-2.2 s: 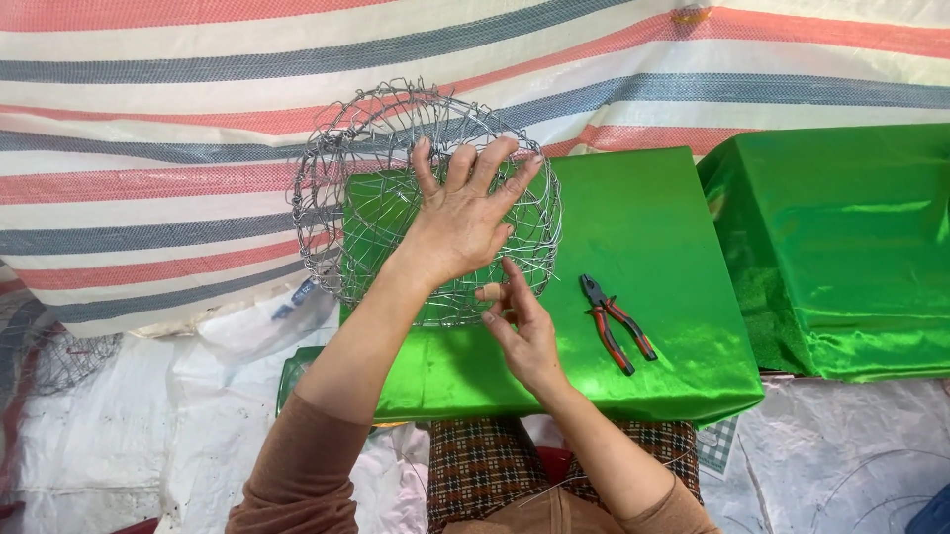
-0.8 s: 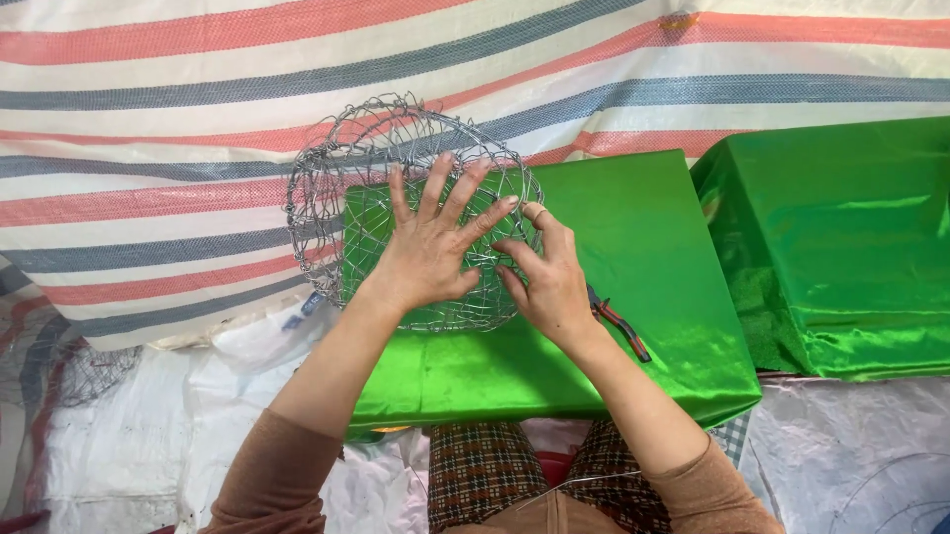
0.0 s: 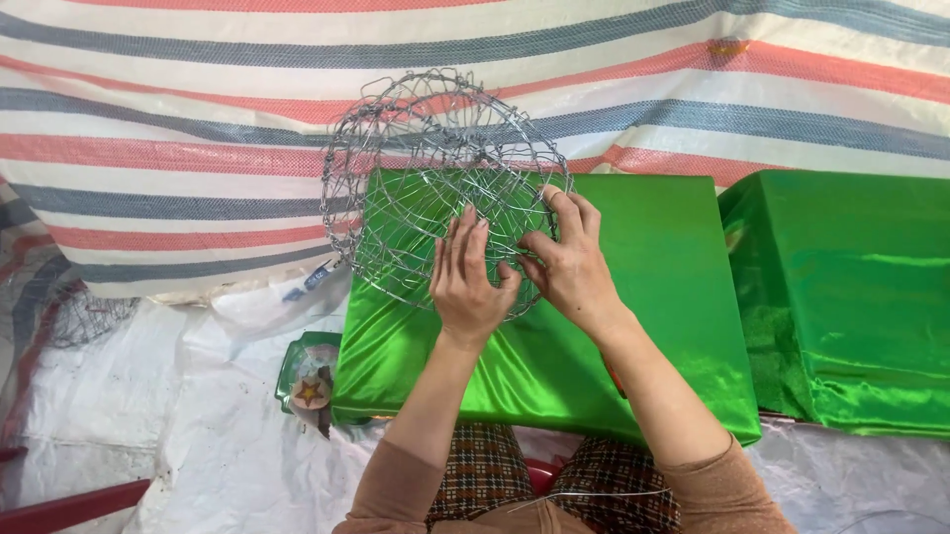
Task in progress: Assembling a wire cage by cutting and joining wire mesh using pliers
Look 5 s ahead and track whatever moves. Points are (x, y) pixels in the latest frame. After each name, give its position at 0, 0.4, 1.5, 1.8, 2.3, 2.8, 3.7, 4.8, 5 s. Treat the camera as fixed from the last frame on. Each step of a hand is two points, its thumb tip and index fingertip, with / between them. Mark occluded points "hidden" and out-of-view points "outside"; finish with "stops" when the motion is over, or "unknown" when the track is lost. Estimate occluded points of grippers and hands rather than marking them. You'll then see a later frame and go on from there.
round wire mesh cage: (445, 196) (450, 193) (450, 193) (450, 191) (471, 187) (472, 187) (513, 177) (498, 175) (498, 173)
red and black pliers: (616, 380) (616, 380) (616, 380) (616, 380) (616, 380) (616, 380) (630, 346) (557, 348) (555, 343)
left hand: (499, 266)/(481, 221) (497, 267)/(478, 229) (518, 269)/(495, 233) (516, 266)/(503, 232) (507, 268)/(502, 236) (486, 269)/(489, 245) (533, 266)/(564, 243) (516, 268)/(530, 245) (518, 268)/(532, 246)
right hand: (523, 253)/(527, 245) (519, 261)/(527, 250) (526, 234)/(521, 230) (526, 235)/(524, 230) (529, 243)/(526, 238) (525, 254)/(520, 252) (634, 359)/(636, 367) (562, 400)/(554, 373) (563, 395)/(552, 369)

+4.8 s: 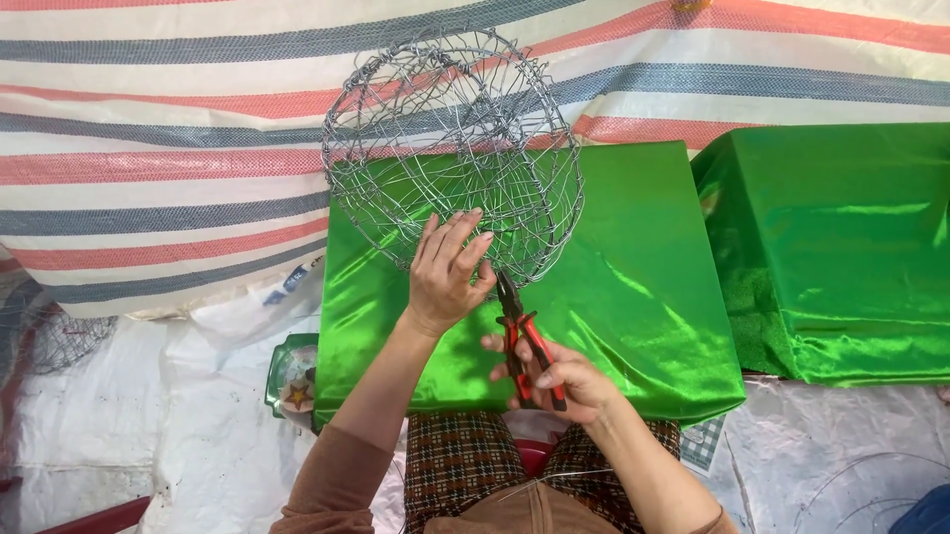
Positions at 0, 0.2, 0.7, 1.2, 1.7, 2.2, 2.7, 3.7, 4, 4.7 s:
round wire mesh cage: (453, 160) (452, 159) (450, 159) (434, 176) (441, 178) (441, 182) (446, 187) (440, 179) (439, 181) (446, 186)
red and black pliers: (522, 338) (520, 333) (525, 336) (513, 320) (522, 323) (522, 341) (532, 345) (530, 314) (527, 311) (528, 337)
left hand: (483, 255)/(492, 231) (485, 256)/(494, 232) (537, 275)/(536, 229) (554, 215)/(532, 212) (558, 223)/(525, 218) (557, 229)/(525, 223) (563, 236)/(531, 228) (557, 227)/(533, 218) (560, 228)/(531, 218) (565, 237)/(536, 229)
right hand: (539, 387)/(530, 360) (539, 381)/(528, 355) (531, 364)/(528, 346) (520, 372)/(510, 354) (536, 371)/(517, 349) (532, 397)/(526, 389) (549, 400)/(533, 381) (542, 365)/(534, 327) (546, 344)/(540, 324) (531, 399)/(512, 373)

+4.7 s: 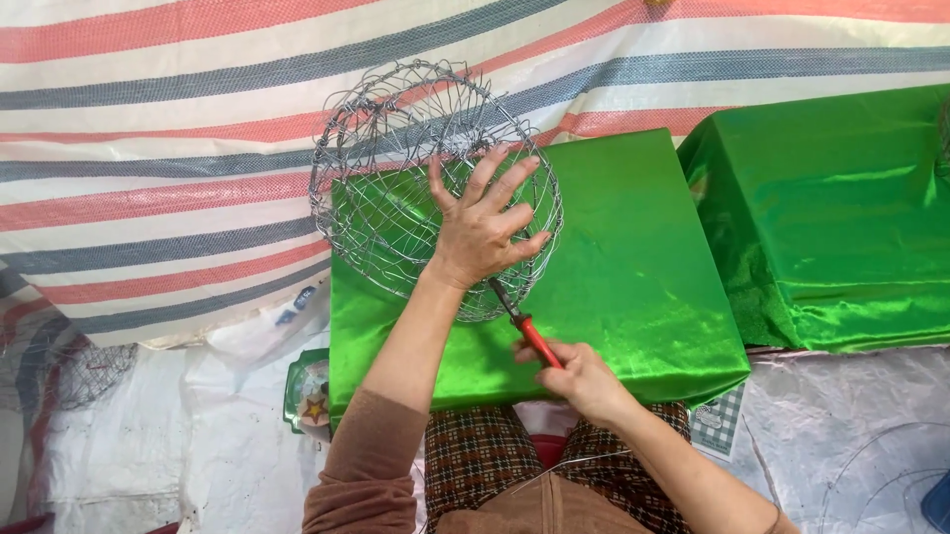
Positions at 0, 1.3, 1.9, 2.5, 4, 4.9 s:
round wire mesh cage: (435, 188) (434, 177) (446, 186) (455, 192) (460, 202) (474, 198)
red and black pliers: (525, 326) (529, 298) (558, 299) (558, 316) (565, 331) (577, 338)
left hand: (551, 226)/(524, 222) (552, 200)/(517, 204) (571, 227)/(537, 228) (576, 231)/(543, 209) (498, 286)/(497, 256) (519, 288)/(519, 264)
right hand: (533, 385)/(514, 363) (544, 344)/(532, 307) (587, 327)/(584, 313) (580, 365)/(569, 351) (591, 378)/(576, 365) (597, 384)/(584, 366)

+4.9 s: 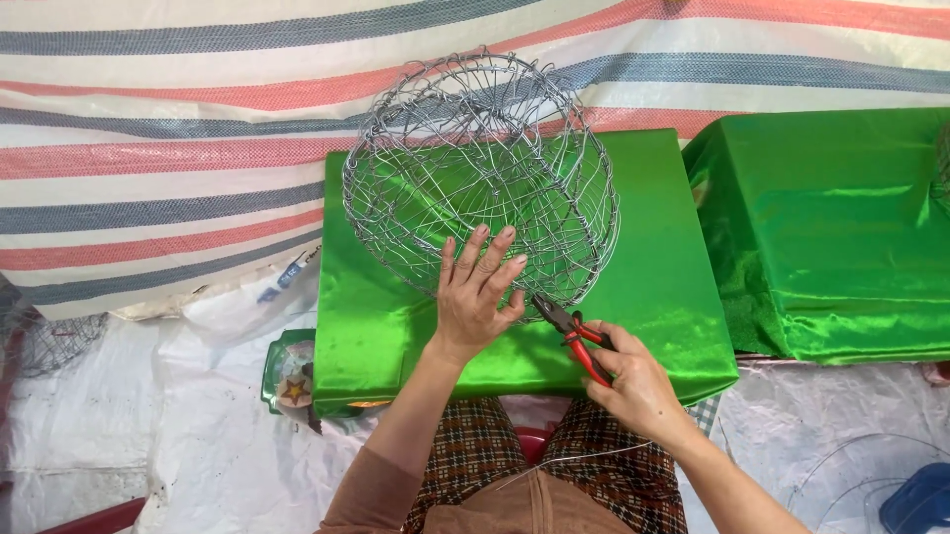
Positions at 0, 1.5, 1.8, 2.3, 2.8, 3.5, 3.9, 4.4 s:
round wire mesh cage: (481, 184) (489, 182) (489, 182) (485, 181) (456, 173) (458, 169) (446, 171) (440, 171)
red and black pliers: (576, 335) (584, 329) (595, 343) (596, 347) (630, 306) (619, 322) stops
left hand: (520, 280)/(524, 256) (523, 281)/(536, 255) (523, 275)/(535, 258) (520, 273)/(528, 253) (497, 258)/(485, 219) (501, 251)/(496, 197) (500, 248)/(487, 192) (495, 249)/(481, 189)
right hand: (590, 382)/(578, 363) (589, 382)/(580, 360) (598, 395)/(588, 369) (591, 402)/(582, 370) (629, 345)/(635, 328) (550, 235)/(549, 236) (509, 216)/(514, 223) (511, 218)/(516, 221)

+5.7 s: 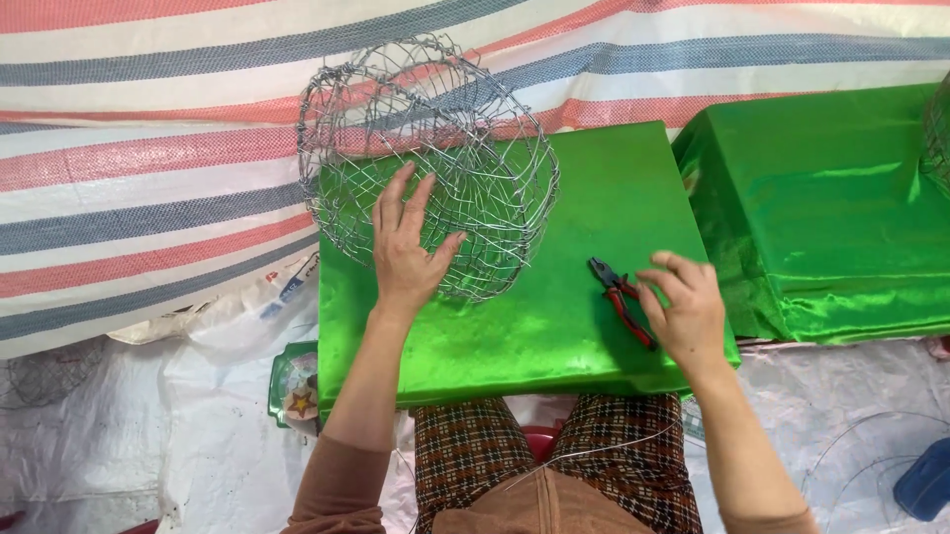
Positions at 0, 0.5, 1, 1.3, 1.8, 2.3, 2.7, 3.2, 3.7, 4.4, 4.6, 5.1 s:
left hand: (466, 230)/(433, 175) (447, 249)/(425, 219) (471, 273)/(451, 248) (465, 258)/(446, 233) (483, 249)/(466, 221) (495, 257)/(486, 235) (511, 260)/(494, 242) (517, 261)/(506, 246) (520, 265)/(495, 268) (509, 257)/(478, 274) (496, 255)/(473, 275) (491, 275)/(482, 261)
right hand: (640, 281)/(641, 275) (618, 334)/(621, 319) (591, 321)/(594, 302) (531, 280)/(541, 262) (519, 258)/(531, 237) (518, 259)/(522, 251) (522, 259)/(522, 253) (530, 255)/(525, 253) (528, 248)/(521, 249) (523, 236)/(527, 235) (524, 237)/(530, 237) (529, 241)/(536, 244)

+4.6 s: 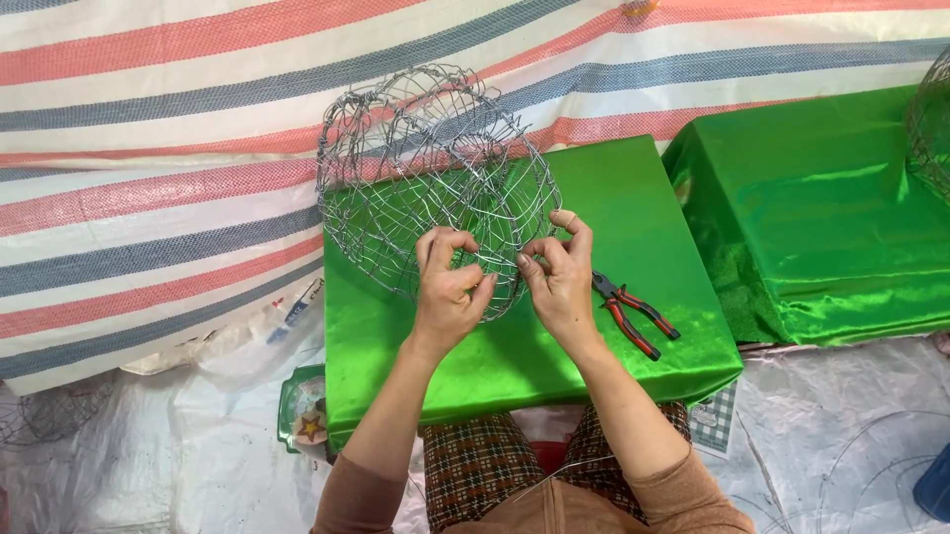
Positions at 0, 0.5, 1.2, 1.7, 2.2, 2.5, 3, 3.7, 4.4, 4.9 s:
round wire mesh cage: (439, 191) (444, 191) (443, 189) (447, 188) (447, 188) (450, 188) (442, 186) (447, 185) (458, 182) (462, 181)
left hand: (495, 272)/(474, 292) (492, 292)/(482, 279) (498, 283)/(477, 280) (497, 281)/(477, 279) (484, 282)/(480, 276) (507, 281)/(484, 276) (513, 281)/(486, 242) (503, 288)/(496, 248) (516, 294)/(500, 256) (520, 291)/(511, 257)
right hand: (522, 253)/(528, 254) (527, 257)/(534, 260) (530, 259)/(537, 262) (530, 262)/(535, 262) (524, 265)/(530, 263) (531, 266)/(536, 265) (550, 285)/(553, 268) (547, 264)/(555, 230) (546, 287)/(515, 251) (546, 279)/(522, 262)

